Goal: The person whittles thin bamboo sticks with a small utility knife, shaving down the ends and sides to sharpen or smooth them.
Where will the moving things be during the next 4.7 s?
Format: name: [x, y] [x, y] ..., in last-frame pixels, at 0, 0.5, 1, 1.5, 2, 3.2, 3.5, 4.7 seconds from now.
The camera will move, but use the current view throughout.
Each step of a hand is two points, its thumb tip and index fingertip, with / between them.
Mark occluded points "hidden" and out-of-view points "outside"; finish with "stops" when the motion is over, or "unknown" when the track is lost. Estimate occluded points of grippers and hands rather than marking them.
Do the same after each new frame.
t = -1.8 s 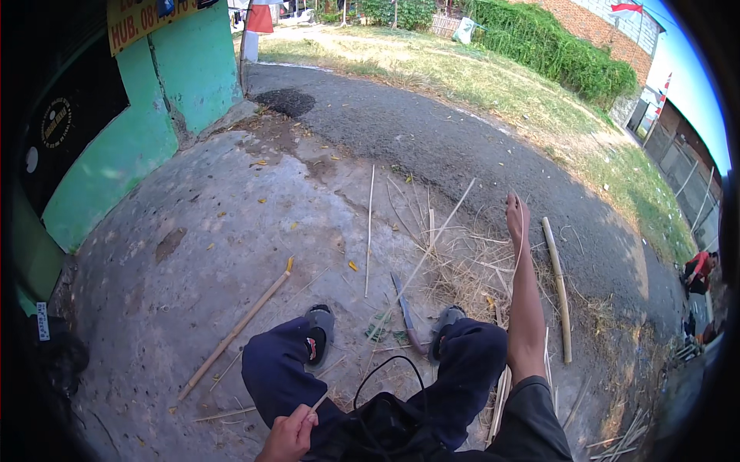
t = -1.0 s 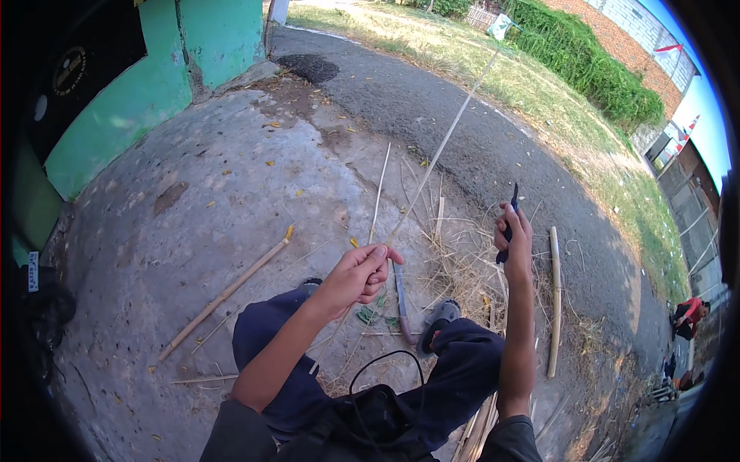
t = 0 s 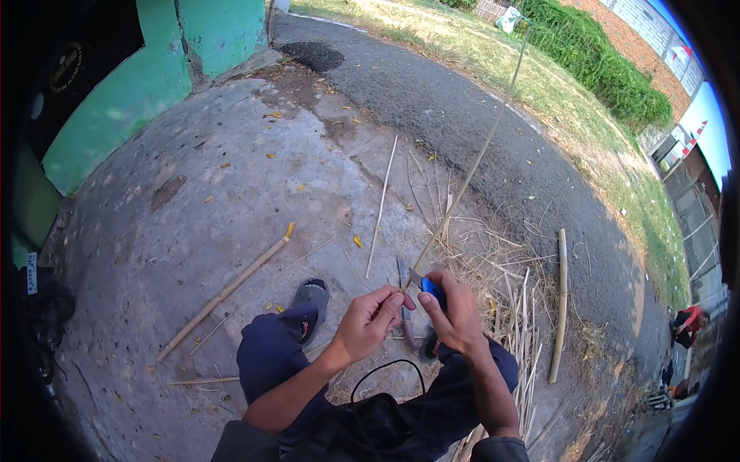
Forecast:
long thin bamboo strip: [468, 179] [474, 184] [474, 181] [483, 198] [497, 208] [436, 171] [489, 190] [476, 195]
blue utility knife: [429, 286] [419, 291] [420, 286] [463, 255] [494, 235] [509, 232] [496, 252] [427, 291]
left hand: [400, 297]/[410, 307] [398, 298]/[401, 298] [398, 295]/[401, 290] [400, 305]/[406, 303] [392, 317]/[398, 314] [346, 305]/[356, 311] [418, 289]/[426, 299] [406, 296]/[410, 308]
right hand: [422, 293]/[430, 277] [410, 300]/[419, 286] [412, 295]/[423, 281] [449, 262]/[460, 256] [489, 235]/[495, 236] [496, 223]/[480, 222] [462, 247]/[464, 228] [420, 301]/[426, 287]

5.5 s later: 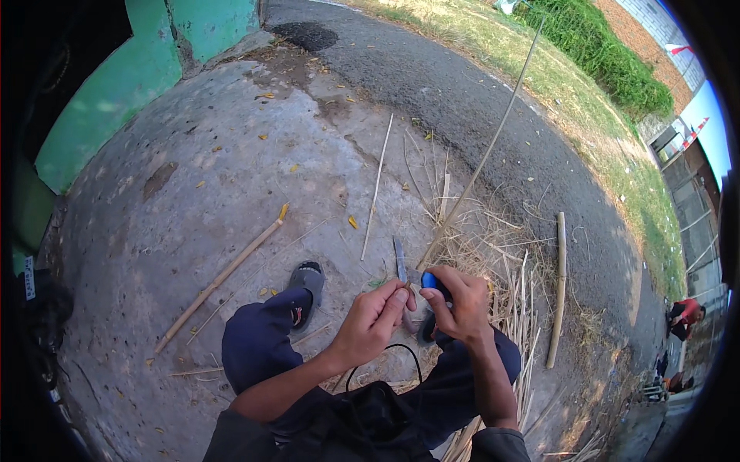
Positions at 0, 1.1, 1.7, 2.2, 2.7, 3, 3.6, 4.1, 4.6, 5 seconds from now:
long thin bamboo strip: [478, 171] [487, 257] [485, 231] [484, 172] [473, 176] [468, 179] [500, 218] [456, 282] [405, 177] [475, 179]
blue utility knife: [428, 281] [539, 207] [488, 242] [448, 277] [423, 288] [441, 265] [505, 228] [540, 223] [489, 228] [436, 281]
left hand: [406, 292]/[411, 309] [364, 364]/[361, 373] [390, 334]/[392, 347] [413, 282]/[416, 298] [406, 293]/[409, 312] [401, 298]/[399, 317] [404, 320]/[400, 334] [306, 396]/[304, 407] [359, 277]/[372, 285] [405, 290]/[412, 308]
right hand: [419, 290]/[428, 276] [549, 197]/[541, 202] [461, 231]/[453, 228] [446, 281]/[450, 266] [414, 297]/[424, 286] [426, 275]/[436, 269] [495, 228]/[498, 230] [542, 220]/[538, 229] [483, 237]/[470, 236] [432, 292]/[435, 273]

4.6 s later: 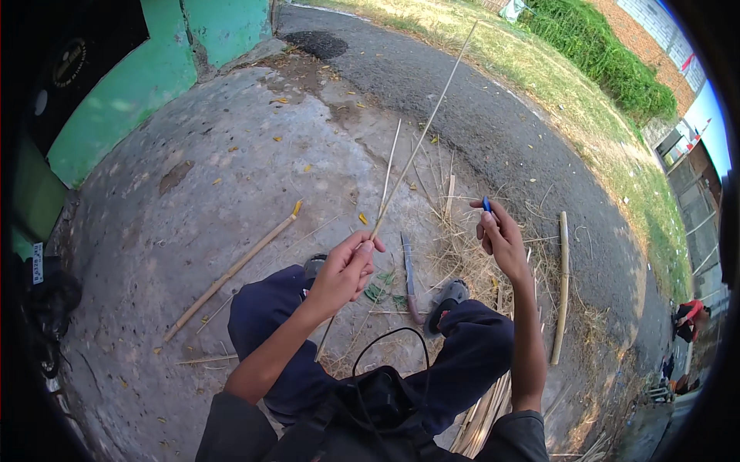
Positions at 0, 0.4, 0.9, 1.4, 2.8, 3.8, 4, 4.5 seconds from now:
long thin bamboo strip: [410, 159] [470, 160] [475, 176] [453, 160] [460, 161] [483, 172] [489, 182] [489, 182]
blue utility knife: [487, 208] [439, 251] [434, 275] [429, 252] [431, 256] [469, 232] [471, 234] [475, 235]
left hand: [371, 244]/[383, 253] [412, 256]/[418, 274] [405, 270]/[402, 294] [395, 262]/[391, 285] [398, 262]/[400, 289] [415, 276]/[422, 289] [416, 273]/[425, 279] [414, 273]/[424, 282]
right hand: [482, 216]/[470, 216] [436, 261]/[439, 245] [425, 283]/[433, 265] [421, 262]/[432, 246] [424, 264]/[434, 250] [437, 243]/[438, 236] [438, 244]/[440, 238] [443, 239]/[444, 231]

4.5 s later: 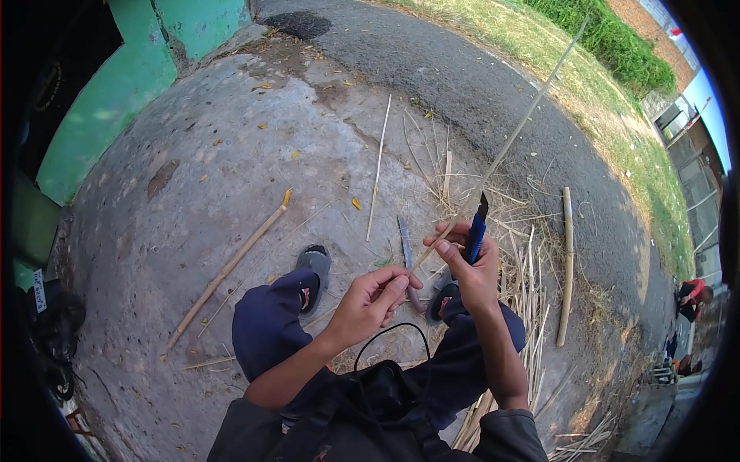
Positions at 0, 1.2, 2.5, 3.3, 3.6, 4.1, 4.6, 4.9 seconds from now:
long thin bamboo strip: [490, 172] [445, 156] [453, 153] [484, 165] [486, 163] [513, 199] [454, 197] [276, 215]
blue utility knife: [475, 234] [412, 268] [409, 274] [483, 223] [449, 249] [513, 216] [539, 104] [510, 174]
left hand: [406, 280]/[419, 288] [394, 276]/[400, 289] [392, 282]/[398, 293] [404, 290]/[408, 299] [401, 288]/[405, 296] [397, 319]/[399, 321] [308, 383]/[307, 384] [247, 375]/[257, 381]
right hand: [439, 241]/[440, 229] [406, 278]/[417, 263] [405, 284]/[414, 269] [474, 226]/[481, 222] [440, 256]/[449, 245] [504, 219]/[508, 213] [541, 110]/[539, 114] [506, 171]/[517, 186]

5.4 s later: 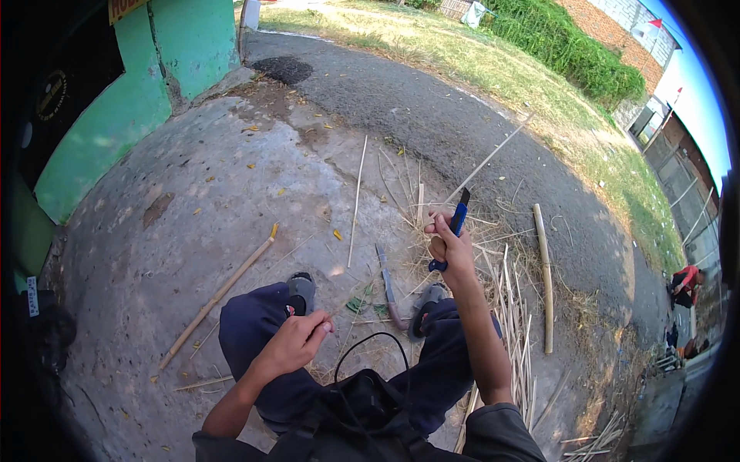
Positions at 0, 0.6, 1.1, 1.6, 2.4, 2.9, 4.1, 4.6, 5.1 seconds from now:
long thin bamboo strip: [437, 209] [448, 223] [436, 208] [450, 229] [464, 223] [458, 234] [411, 256] [355, 288] [372, 208]
blue utility knife: [456, 223] [476, 226] [441, 274] [442, 273] [427, 299] [472, 241] [494, 247] [528, 275] [557, 238]
left hand: [327, 325]/[329, 326] [370, 297]/[373, 301] [373, 305]/[374, 286] [377, 319]/[378, 325] [383, 331]/[383, 340] [365, 348]/[363, 353] [305, 330]/[305, 334] [257, 297]/[255, 293] [212, 216]/[203, 219]
right hand: [442, 217]/[432, 213] [458, 215]/[452, 212] [409, 282]/[414, 260] [428, 273]/[422, 266] [410, 304]/[423, 292] [464, 243]/[469, 242] [473, 237]/[488, 213] [519, 279]/[526, 270] [544, 233]/[557, 228]

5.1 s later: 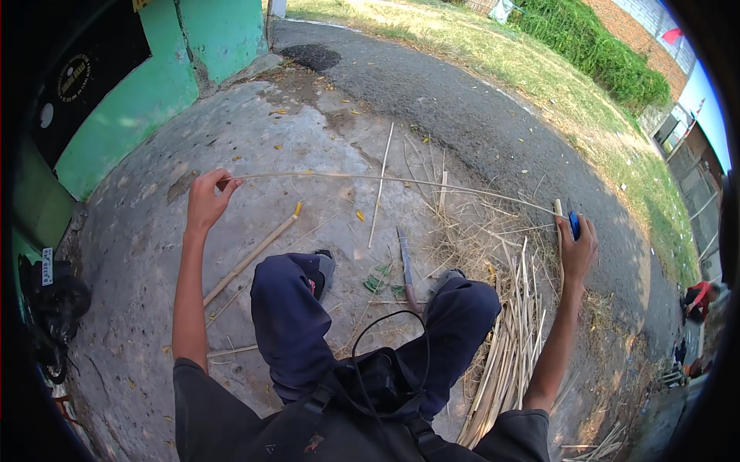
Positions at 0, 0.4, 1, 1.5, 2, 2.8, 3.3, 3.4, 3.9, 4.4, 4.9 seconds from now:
long thin bamboo strip: [395, 179] [402, 123] [402, 115] [403, 192] [401, 242] [421, 275] [519, 244] [528, 247] [530, 246] [517, 224] [479, 207]
blue utility knife: [573, 224] [544, 186] [525, 193] [571, 211] [580, 216] [631, 235] [506, 298] [480, 312] [449, 318] [446, 316] [484, 306]
left hand: [241, 182]/[232, 185] [271, 144]/[258, 153] [283, 161]/[267, 166] [234, 195]/[228, 183] [365, 284]/[357, 227] [311, 300]/[311, 294] [421, 304]/[425, 305] [425, 311]/[427, 311] [416, 321]/[415, 326] [415, 324]/[419, 325] [400, 321]/[406, 329]
right hand: [561, 219]/[574, 215] [534, 184]/[546, 190] [513, 186]/[525, 199] [550, 213]/[551, 216] [556, 209]/[551, 223] [625, 221]/[621, 219] [512, 300]/[496, 297] [471, 317]/[473, 309] [432, 325]/[447, 308] [428, 321]/[446, 306] [476, 310]/[474, 295]

